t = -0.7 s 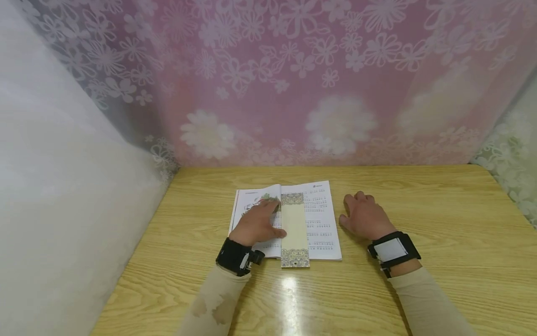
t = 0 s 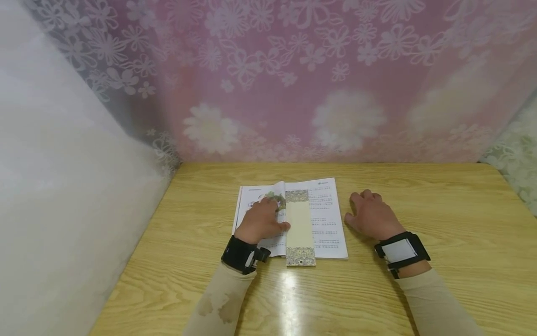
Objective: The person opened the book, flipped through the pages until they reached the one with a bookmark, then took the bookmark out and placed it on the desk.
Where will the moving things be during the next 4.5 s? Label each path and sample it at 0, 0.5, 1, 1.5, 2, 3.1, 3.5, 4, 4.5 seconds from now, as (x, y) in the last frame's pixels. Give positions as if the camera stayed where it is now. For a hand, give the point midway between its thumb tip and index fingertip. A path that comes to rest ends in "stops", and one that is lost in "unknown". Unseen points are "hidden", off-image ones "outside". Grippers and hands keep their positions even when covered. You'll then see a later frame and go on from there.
cream bookmark with patterned ends: (300, 227) (300, 227) (300, 227) (295, 229) (305, 279) (363, 203) (363, 212) stops
left hand: (288, 217) (287, 216) (285, 215) (286, 215) (288, 214) (288, 215) (288, 214) (279, 215) (242, 242)
right hand: (354, 210) (354, 210) (299, 250) (297, 260) (319, 322) (365, 225) (359, 241) (332, 243) (324, 245)

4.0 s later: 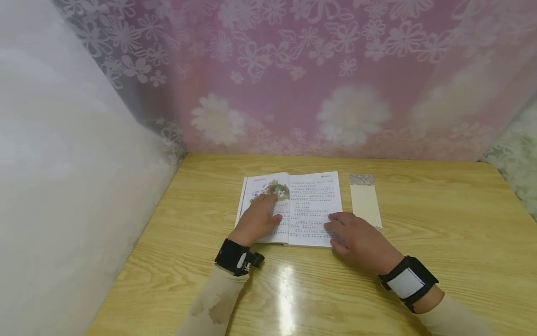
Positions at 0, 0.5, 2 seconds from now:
paperback book with green cover: (290, 209) (288, 209) (318, 213)
left hand: (283, 206) (247, 231) (324, 226)
right hand: (334, 234) (327, 235) (332, 217)

